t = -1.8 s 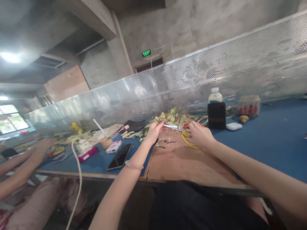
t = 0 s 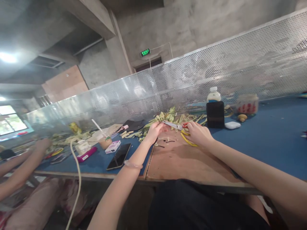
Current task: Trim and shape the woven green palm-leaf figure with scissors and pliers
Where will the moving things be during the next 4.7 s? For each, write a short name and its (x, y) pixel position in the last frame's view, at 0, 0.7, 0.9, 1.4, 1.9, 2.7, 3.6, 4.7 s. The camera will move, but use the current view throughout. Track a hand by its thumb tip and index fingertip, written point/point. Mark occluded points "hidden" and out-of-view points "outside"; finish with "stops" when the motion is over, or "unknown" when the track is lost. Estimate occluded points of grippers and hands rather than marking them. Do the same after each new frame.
woven green palm-leaf figure: (161, 119) (171, 123) (173, 124) (175, 126) stops
left hand: (165, 123)/(167, 122) (172, 129)/(175, 128) (174, 130)/(177, 130) (175, 130)/(177, 133) (176, 132)/(177, 133) (178, 133)/(176, 132) stops
right hand: (183, 133)/(187, 129) (180, 133)/(179, 132) (179, 134)/(177, 132) (178, 135)/(177, 132) (179, 137)/(177, 133) (180, 135)/(180, 134) (181, 138)/(179, 137) (179, 137)/(183, 139)

